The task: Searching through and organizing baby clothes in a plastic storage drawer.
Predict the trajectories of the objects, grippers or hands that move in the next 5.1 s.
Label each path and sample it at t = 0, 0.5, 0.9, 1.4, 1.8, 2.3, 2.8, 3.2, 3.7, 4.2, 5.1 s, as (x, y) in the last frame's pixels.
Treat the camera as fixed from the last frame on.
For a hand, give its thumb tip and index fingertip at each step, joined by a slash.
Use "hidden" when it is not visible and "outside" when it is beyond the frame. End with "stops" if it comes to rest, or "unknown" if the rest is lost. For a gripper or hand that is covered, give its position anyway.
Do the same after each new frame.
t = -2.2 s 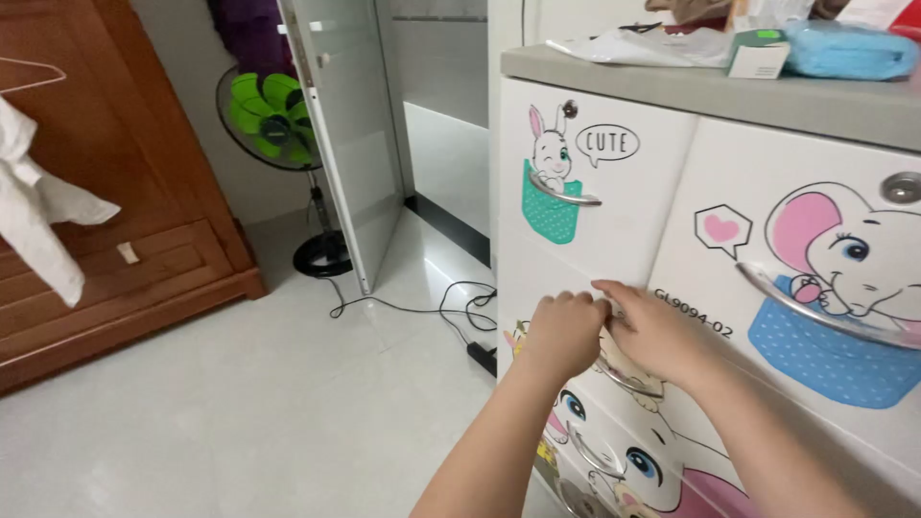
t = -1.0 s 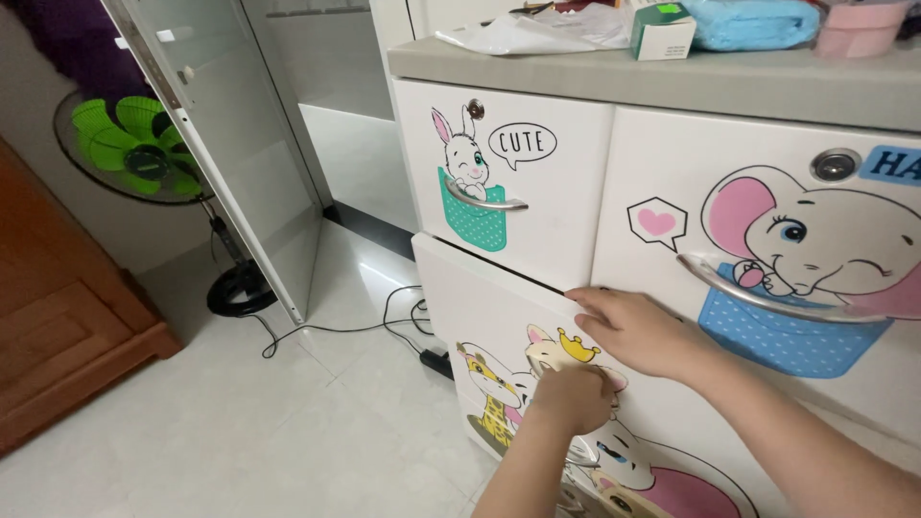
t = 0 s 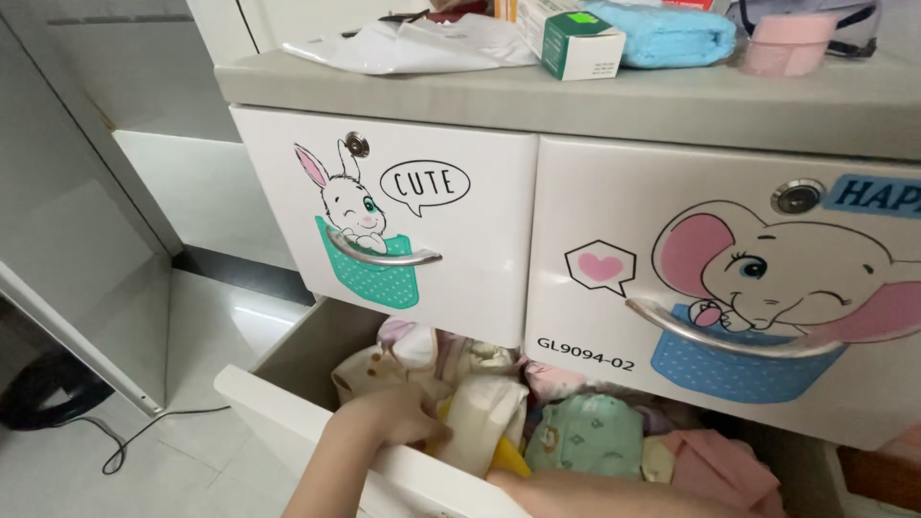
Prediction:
wide white plastic drawer: (525, 453) (509, 477) (540, 487) (540, 487) (540, 487) (542, 501) outside outside stops
cream baby shirt with yellow sleeves: (482, 424) (482, 424) (468, 440) (483, 463) (452, 484) outside outside outside outside outside (480, 480)
left hand: (442, 439)/(429, 435) (442, 468)/(439, 453) (442, 464)/(430, 444) (501, 497)/(455, 443) (473, 391)/(465, 378) outside outside (430, 481)/(437, 471) (434, 456)/(452, 419) (457, 420)/(480, 406) (533, 297)/(546, 293)
right hand: outside/(488, 499) (424, 481)/(433, 467) (500, 439)/(500, 404) (517, 425)/(514, 391) (479, 457)/(470, 384) outside outside outside/(457, 484) (500, 511)/(470, 481) outside/(458, 489) (547, 394)/(565, 346)

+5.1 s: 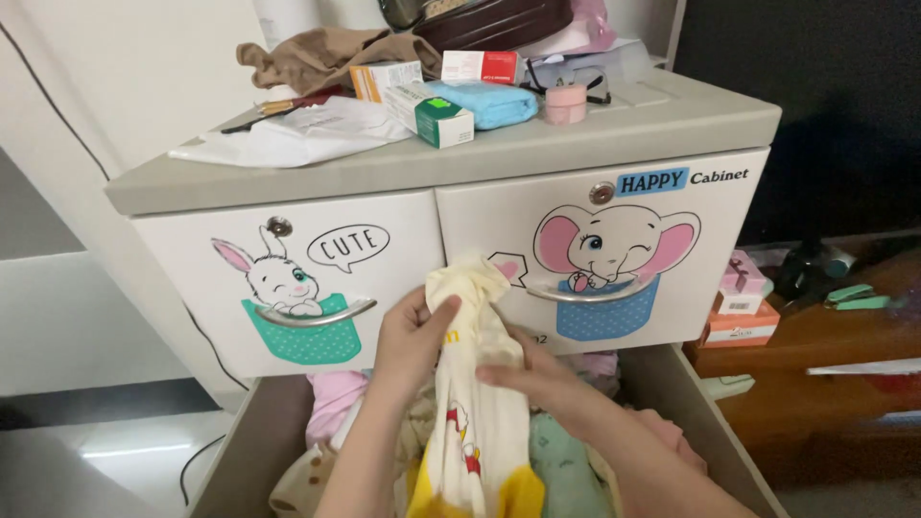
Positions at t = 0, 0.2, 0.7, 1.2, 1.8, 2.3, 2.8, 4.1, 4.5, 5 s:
cream baby shirt with yellow sleeves: (472, 403) (473, 389) (579, 426) (502, 388) (556, 428) (578, 416) (526, 396) (559, 409) (580, 417) (582, 387)
left hand: (454, 301)/(461, 297) (416, 283)/(411, 300) (529, 329)/(527, 314) (439, 252)/(490, 261) (469, 341)/(389, 244) (439, 305)/(445, 316) (450, 250)/(446, 298) (470, 350)/(500, 331) (501, 341)/(497, 322) (469, 327)/(460, 338)
right hand: (484, 369)/(484, 333) (496, 365)/(487, 373) (501, 333)/(504, 314) (518, 402)/(495, 357) (554, 268)/(530, 266) (565, 295)/(566, 279) (532, 250)/(511, 249) (563, 304)/(540, 295) (578, 290)/(547, 302) (564, 215)/(540, 218)

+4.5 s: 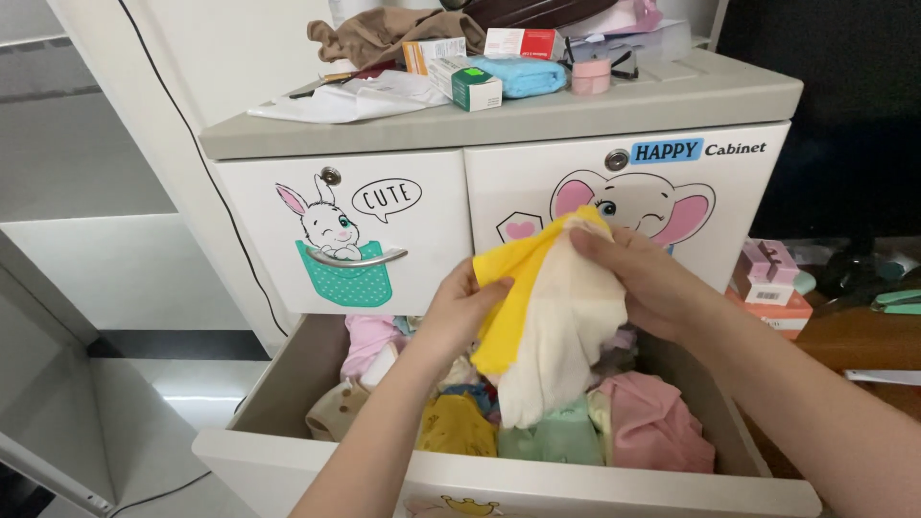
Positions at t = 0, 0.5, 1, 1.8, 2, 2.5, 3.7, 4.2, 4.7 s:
cream baby shirt with yellow sleeves: (547, 317) (554, 298) (555, 280) (498, 305) (528, 297) (519, 263) (726, 340) (769, 330) (722, 313)
left hand: (508, 281)/(509, 269) (482, 270)/(475, 281) (475, 211)/(500, 210) (427, 190)/(443, 196) (488, 224)/(449, 231) (497, 233)/(443, 166) (748, 272)/(751, 279) (752, 239)/(762, 264) (718, 226)/(731, 248)
right hand: (578, 235)/(552, 249) (566, 162)/(548, 168) (549, 137)/(515, 172) (524, 256)/(497, 265) (546, 209)/(527, 215) (570, 191)/(570, 183) (903, 484)/outside unknown

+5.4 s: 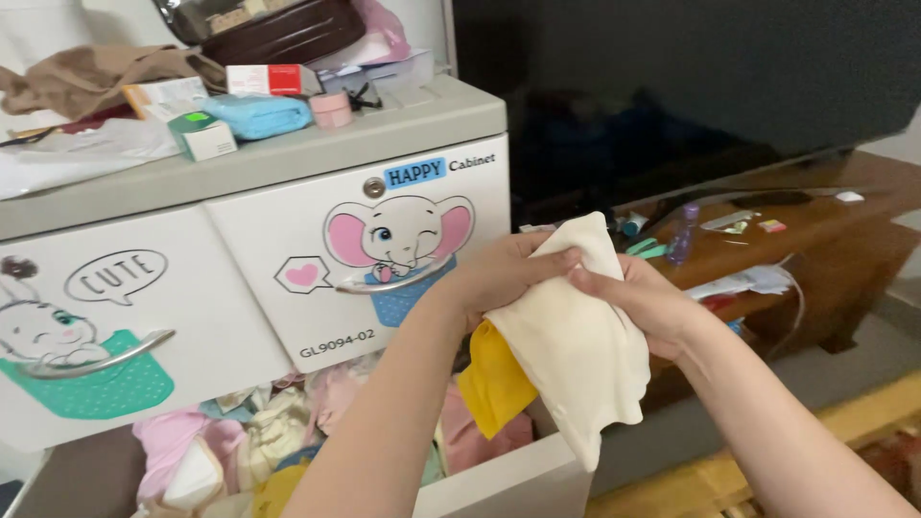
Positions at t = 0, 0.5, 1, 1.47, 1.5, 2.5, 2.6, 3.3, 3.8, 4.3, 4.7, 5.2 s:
cream baby shirt with yellow sleeves: (561, 345) (770, 507) outside outside outside hidden hidden hidden hidden hidden hidden hidden
yellow patterned baby shorts: (285, 492) (285, 492) (285, 492) (285, 492) (285, 492) (284, 494) (290, 493) (282, 468) (285, 422) (247, 465) (308, 352) (355, 424)
left hand: (580, 260)/(587, 264) (642, 359)/(638, 337) (610, 346)/(612, 334) (583, 323)/(586, 314) (579, 321)/(583, 313) (259, 477)/(241, 467) (265, 485)/(238, 472) (281, 487)/(247, 476) (265, 457)/(256, 415) (229, 414)/(248, 416) (233, 400)/(265, 398) (345, 460)/(357, 432)
right hand: (578, 272)/(559, 277) (720, 426)/(700, 437) outside (763, 479)/(784, 446) (756, 463)/(778, 432) (275, 509)/(292, 470) outside/(296, 484) (287, 420)/(291, 404) (314, 365)/(299, 371) (257, 407)/(262, 403) (343, 316)/(323, 317) (377, 376)/(352, 370)

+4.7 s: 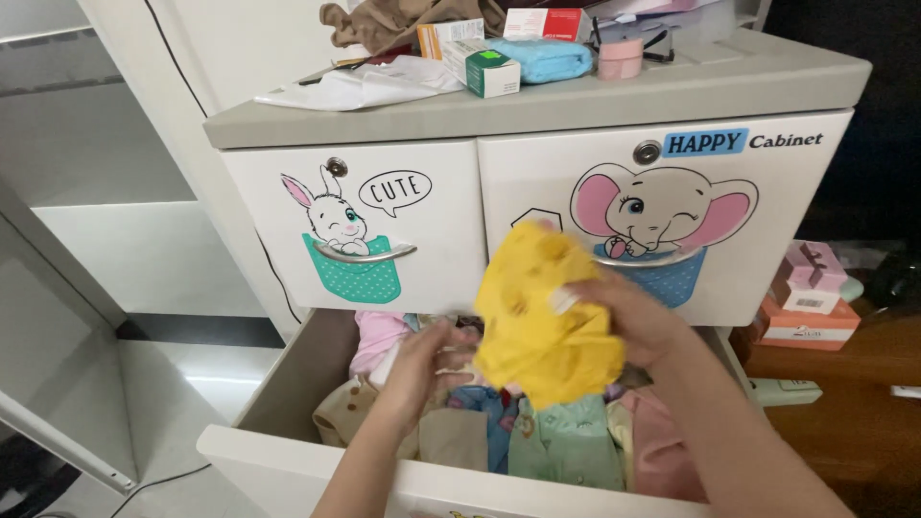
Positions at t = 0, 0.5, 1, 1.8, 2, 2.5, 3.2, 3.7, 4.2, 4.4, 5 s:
yellow patterned baby shorts: (544, 317) (566, 402) (543, 411) (552, 442) stops
blue strawberry-print shorts: (489, 420) (489, 420) (489, 420) (478, 430) (478, 423) (486, 350) (441, 347) (454, 372) (439, 368) (429, 346) (449, 360)
left hand: (449, 332)/(471, 340) (520, 424)/(532, 400) (446, 450)/(447, 417) (467, 457)/(461, 433) (462, 419)/(459, 405) (442, 325)/(445, 287) (397, 307)/(395, 312) (423, 341)/(430, 327) (360, 309)/(319, 333) (348, 293)/(308, 305) (430, 276)/(425, 236)
right hand: (574, 289)/(545, 282) (581, 358)/(551, 342) (527, 447)/(486, 409) (486, 401)/(475, 400) (465, 381)/(452, 361) (477, 306)/(470, 311) (455, 328)/(448, 316) (463, 337)/(457, 290) (496, 301)/(507, 317) (488, 258)/(514, 274) (421, 246)/(410, 231)

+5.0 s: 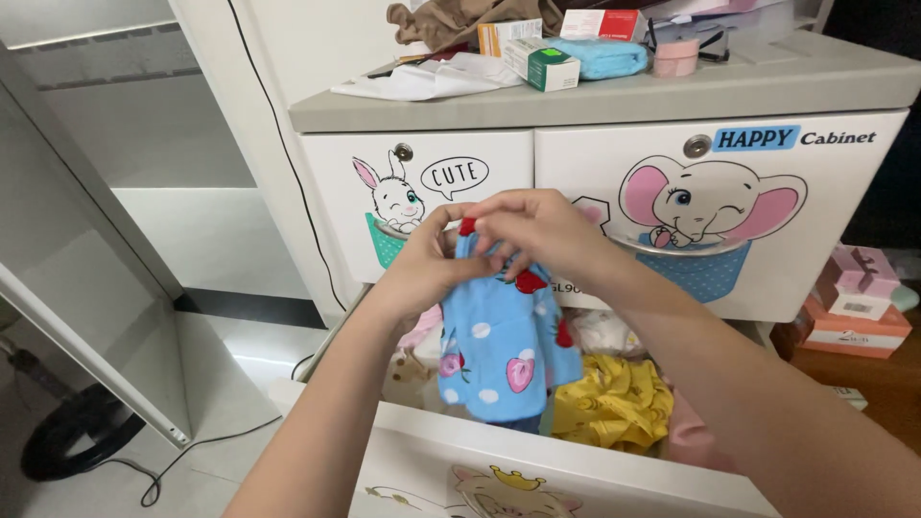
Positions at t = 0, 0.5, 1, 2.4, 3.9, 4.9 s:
blue strawberry-print shorts: (501, 331) (536, 317) (468, 321) (589, 379) (596, 406) (596, 406)
red ruffled baby shorts: (501, 407) (501, 407) (501, 407) (501, 407) (458, 355) (457, 356)
dark blue baby garment: (521, 424) (521, 424) (521, 424) (508, 428) (411, 402) hidden
left hand: (487, 254)/(483, 219) (445, 277)/(446, 269) (418, 288)/(456, 263) (500, 416)/(499, 409) (454, 306)/(463, 308) (437, 311)/(442, 315)
right hand: (483, 225)/(470, 213) (495, 255)/(506, 239) (437, 288)/(450, 273) (563, 434)/(542, 405) (472, 307)/(472, 310) (486, 316)/(508, 320)

